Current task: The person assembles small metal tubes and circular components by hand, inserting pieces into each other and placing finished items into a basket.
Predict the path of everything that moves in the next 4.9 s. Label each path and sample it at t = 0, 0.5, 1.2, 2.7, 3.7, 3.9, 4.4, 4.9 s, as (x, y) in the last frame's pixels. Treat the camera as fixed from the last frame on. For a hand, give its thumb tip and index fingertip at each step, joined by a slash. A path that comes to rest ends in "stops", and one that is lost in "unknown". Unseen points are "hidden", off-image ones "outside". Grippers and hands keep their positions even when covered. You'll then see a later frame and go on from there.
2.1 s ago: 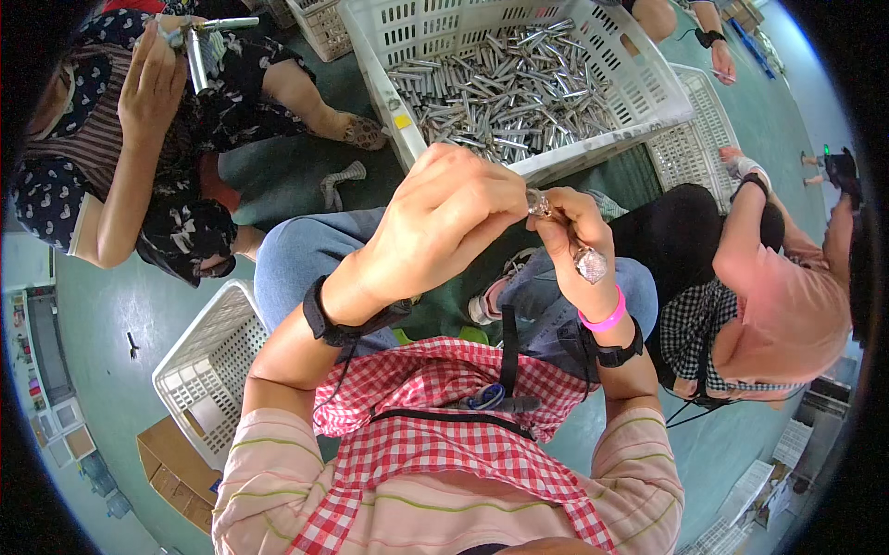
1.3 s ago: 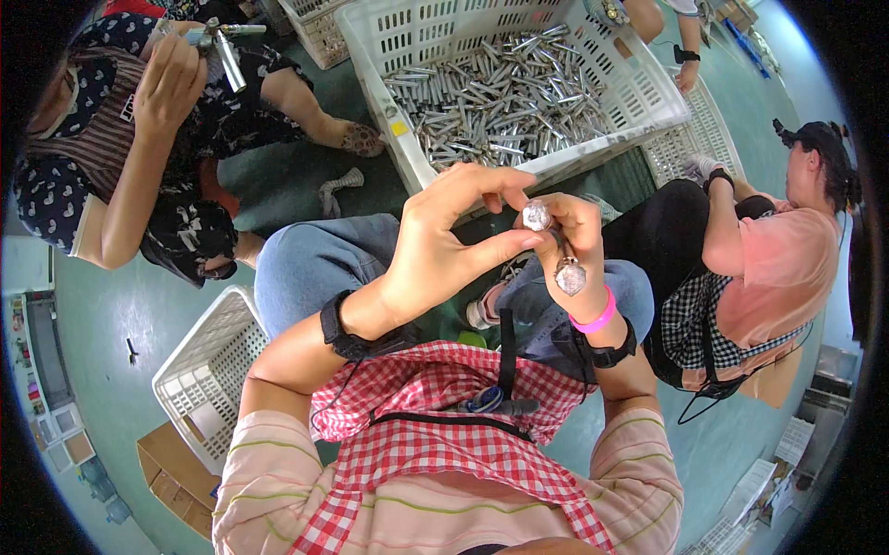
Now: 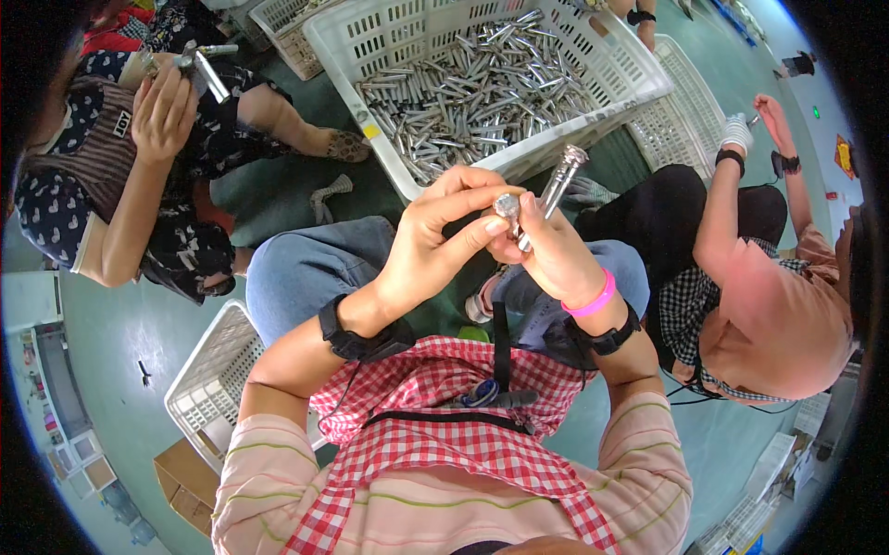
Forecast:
silver metal tube with round cap: (551, 197) (574, 218) (566, 200) (591, 220) (538, 263) (535, 260) (595, 178) (574, 219)
left hand: (504, 227)/(513, 192) (513, 218)/(525, 183) (517, 221)/(531, 179) (509, 213)/(516, 176) (499, 213)/(524, 159) (500, 215)/(528, 162) (513, 230)/(531, 164) (497, 221)/(527, 155)
right hand: (530, 184)/(477, 215) (512, 215)/(490, 198) (526, 200)/(489, 210) (521, 208)/(525, 200) (535, 215)/(540, 200) (530, 223)/(537, 205) (544, 203)/(538, 210) (531, 219)/(533, 194)

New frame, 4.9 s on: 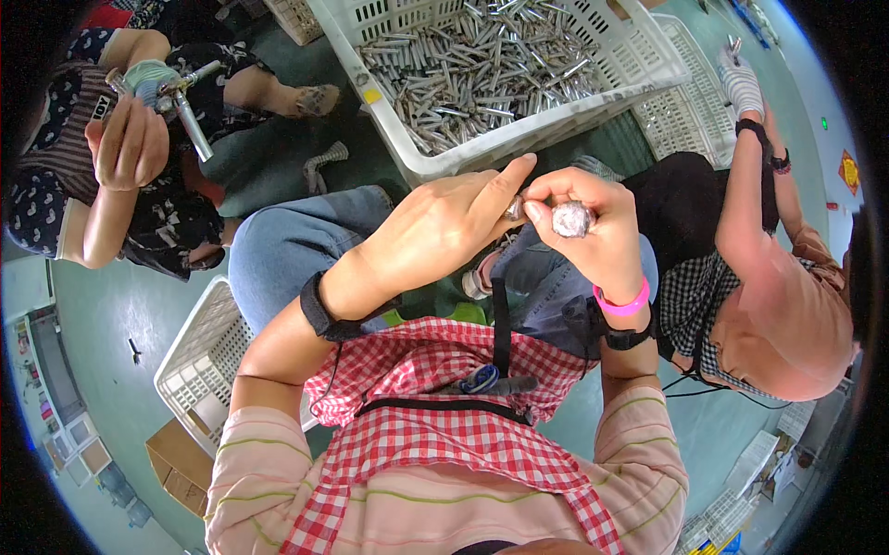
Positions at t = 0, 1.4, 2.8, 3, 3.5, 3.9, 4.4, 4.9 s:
silver metal tube with round cap: (514, 210) (510, 207) (492, 193) (488, 176) (475, 185) (507, 181) (475, 182) (475, 196)
silver metal tube with round cap: (574, 219) (584, 153) (569, 155) (584, 150) (549, 189) (559, 186) (549, 203) (551, 205)
left hand: (497, 221)/(527, 155) (503, 221)/(520, 152) (507, 209)/(496, 167) (498, 191)/(490, 158) (445, 149)/(494, 133) (506, 188)/(519, 137) (477, 176)/(516, 171) (501, 208)/(506, 199)
right hand: (531, 219)/(533, 194) (553, 173)/(550, 202) (531, 183)/(532, 199) (556, 160)/(554, 197) (503, 194)/(469, 173) (515, 192)/(473, 201) (501, 209)/(466, 202) (504, 210)/(471, 216)

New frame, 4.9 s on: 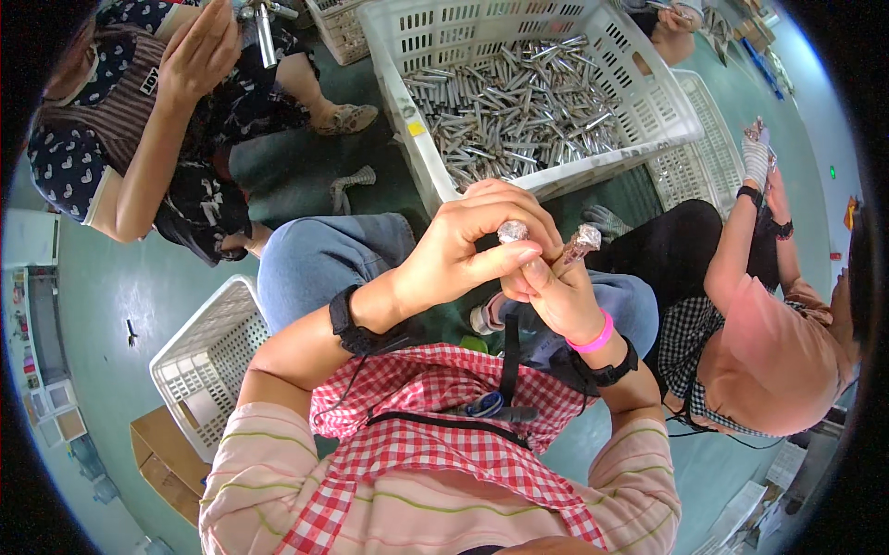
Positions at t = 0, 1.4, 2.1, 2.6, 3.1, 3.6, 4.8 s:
silver metal tube with round cap: (513, 236) (549, 247) (530, 253) (539, 246) (557, 228) (548, 231) (550, 233)
silver metal tube with round cap: (574, 251) (596, 230) (589, 238) (597, 230) (620, 239) (610, 247) (612, 268)
left hand: (537, 248)/(538, 242) (548, 311)/(552, 169) (547, 273)/(560, 215) (550, 264)/(561, 188) (547, 267)/(536, 166) (539, 245)/(545, 205) (523, 229)/(522, 191)
right hand: (535, 251)/(504, 253) (570, 248)/(520, 245) (547, 248)/(514, 256) (557, 234)/(516, 235) (568, 228)/(532, 203) (560, 235)/(532, 200) (552, 237)/(542, 201)

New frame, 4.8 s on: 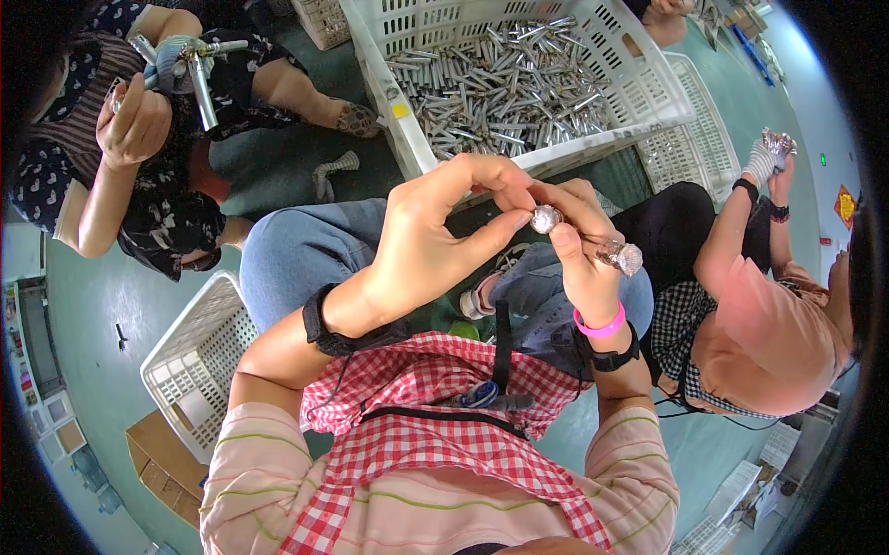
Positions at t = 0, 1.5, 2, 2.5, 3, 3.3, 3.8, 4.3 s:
silver metal tube with round cap: (546, 219) (541, 219) (542, 219) (539, 217) (534, 219) (533, 217) (520, 208) (519, 206)
silver metal tube with round cap: (611, 255) (597, 261) (603, 252) (601, 242) (595, 245) (595, 240) (595, 237) (588, 242)
left hand: (517, 215)/(516, 176) (515, 212)/(513, 175) (517, 210)/(518, 174) (519, 210)/(518, 178) (515, 207)/(515, 178) (515, 207)/(518, 180) (530, 236)/(540, 178) (526, 228)/(531, 191)
right hand: (548, 223)/(536, 185) (534, 224)/(540, 188) (536, 224)/(535, 190) (538, 219)/(530, 191) (536, 221)/(524, 191) (536, 219)/(523, 191) (539, 220)/(512, 197) (533, 225)/(528, 202)

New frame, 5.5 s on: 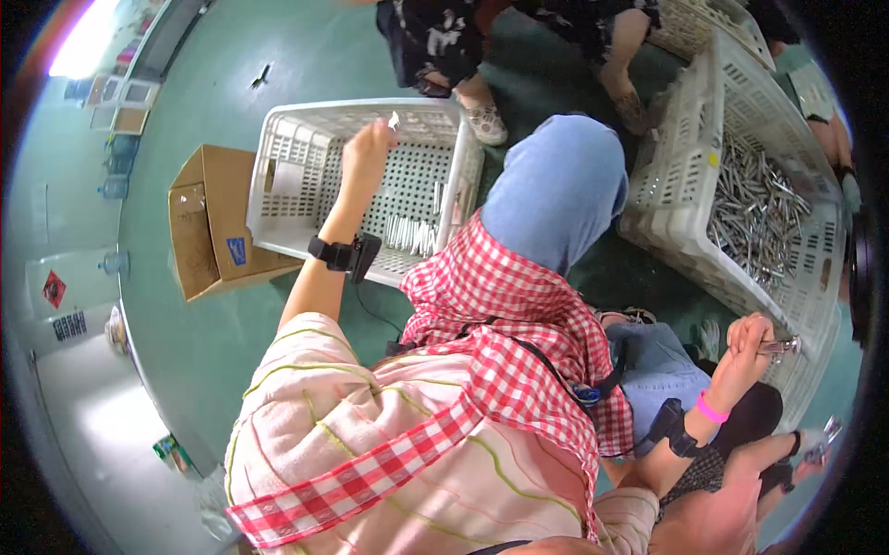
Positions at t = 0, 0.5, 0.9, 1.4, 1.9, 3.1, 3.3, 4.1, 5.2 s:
silver metal tube with round cap: (393, 123) (435, 199) hidden hidden hidden hidden hidden hidden hidden
silver metal tube with round cap: (775, 347) (730, 285) (729, 291) (738, 307) (753, 317) (744, 324) (746, 320) (739, 335) (735, 337)
left hand: (393, 126)/(399, 129) (441, 216)/(436, 209) (422, 156)/(422, 159) (763, 245)/(771, 240) (750, 316)/(769, 294) (745, 338)/(759, 330) (751, 331)/(758, 331) (724, 359)/(769, 305) (730, 352)/(740, 344)
right hand: (760, 317)/(746, 328) (737, 289)/(718, 287) (725, 298)/(717, 285) (735, 321)/(728, 302) (747, 330)/(750, 312) (749, 338)/(726, 310) (748, 338)/(729, 302) (747, 351)/(721, 322) (754, 352)/(722, 312)

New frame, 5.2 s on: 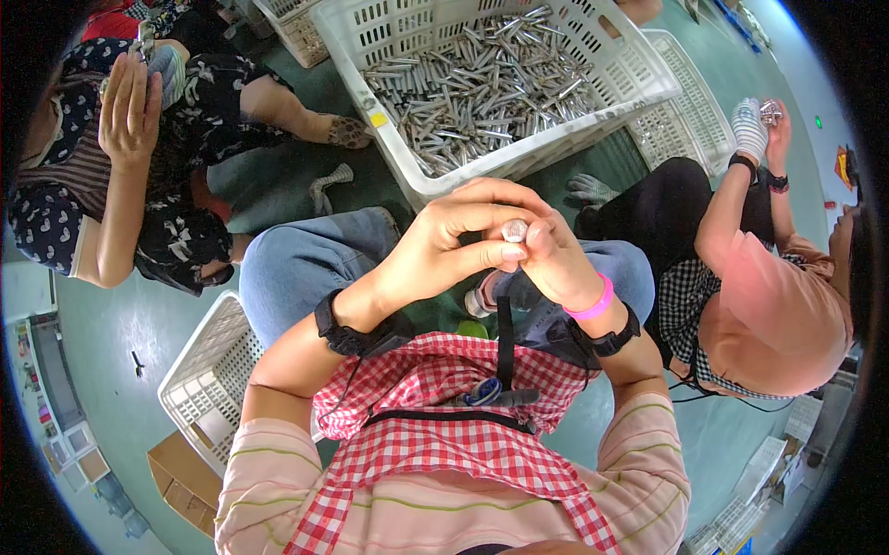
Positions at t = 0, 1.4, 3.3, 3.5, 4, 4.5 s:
silver metal tube with round cap: (515, 233) (505, 213) (502, 231) (500, 230) (493, 236) (506, 224)
left hand: (520, 254)/(534, 225) (507, 224)/(521, 188) (517, 274)/(521, 201) (515, 250)/(514, 203) (497, 226)/(514, 196) (520, 266)/(517, 163)
right hand: (546, 220)/(484, 229) (513, 223)/(488, 200) (516, 226)/(484, 232) (514, 225)/(486, 235) (535, 212)/(482, 238) (518, 220)/(480, 224)

